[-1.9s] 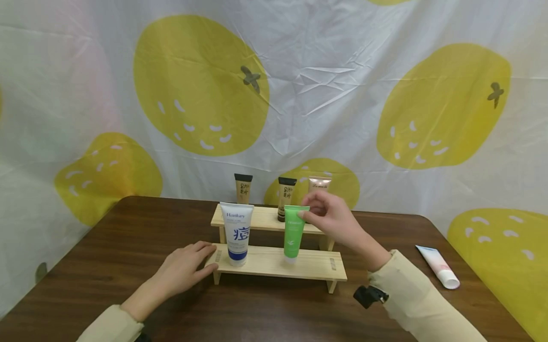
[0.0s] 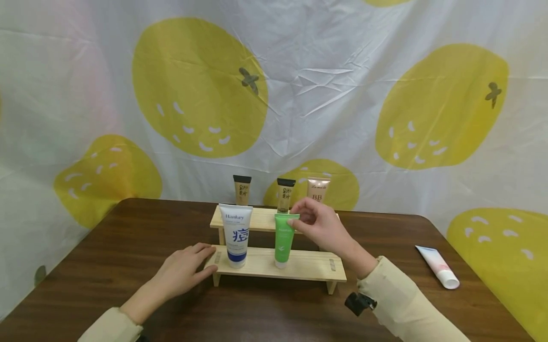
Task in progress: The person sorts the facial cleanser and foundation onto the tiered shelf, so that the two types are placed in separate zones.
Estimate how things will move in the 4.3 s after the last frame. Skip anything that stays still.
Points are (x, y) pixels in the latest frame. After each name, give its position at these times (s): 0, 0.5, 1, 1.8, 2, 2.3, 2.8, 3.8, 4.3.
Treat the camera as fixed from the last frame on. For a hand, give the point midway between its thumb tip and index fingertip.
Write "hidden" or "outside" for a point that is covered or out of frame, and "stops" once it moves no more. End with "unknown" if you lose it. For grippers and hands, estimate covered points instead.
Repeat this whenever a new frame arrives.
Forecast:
right hand: (293, 217) (304, 214) (330, 217) (354, 227) (358, 230) (363, 234) (374, 238) (396, 239) (407, 239)

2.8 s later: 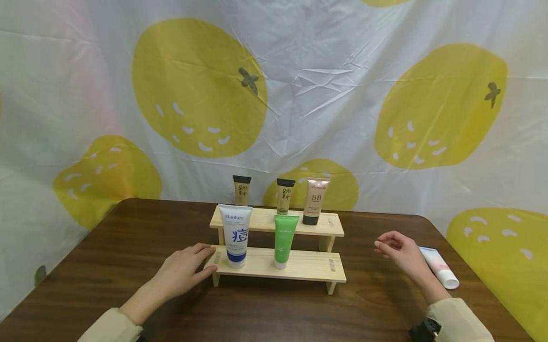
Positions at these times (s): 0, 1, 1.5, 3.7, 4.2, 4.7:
right hand: (373, 238) (396, 239) (407, 239) unknown

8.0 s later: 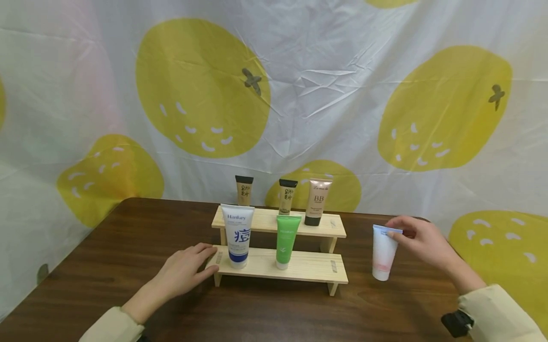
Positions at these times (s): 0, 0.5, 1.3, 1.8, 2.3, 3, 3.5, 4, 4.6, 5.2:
white, blue and pink cleanser tube: (384, 253) (378, 248) (367, 244) (355, 243) (345, 242) (331, 241) (325, 241) (321, 242) (319, 244) (318, 247)
right hand: (383, 227) (378, 224) (371, 219) (361, 219) (351, 218) (337, 218) (331, 218) (327, 220) (325, 222) (324, 225)

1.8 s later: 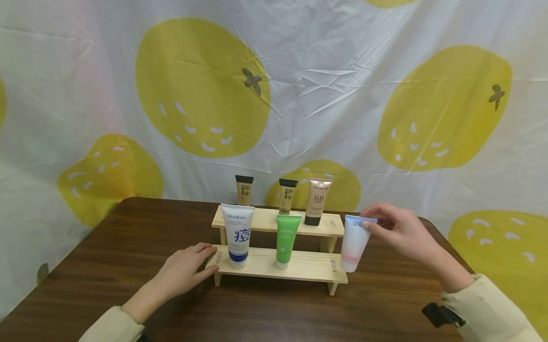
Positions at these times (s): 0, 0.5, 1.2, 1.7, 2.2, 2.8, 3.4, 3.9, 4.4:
white, blue and pink cleanser tube: (355, 243) (345, 242) (331, 241) (325, 241) (321, 242) (319, 244) stops
right hand: (361, 218) (351, 218) (337, 218) (331, 218) (327, 220) (325, 222) stops

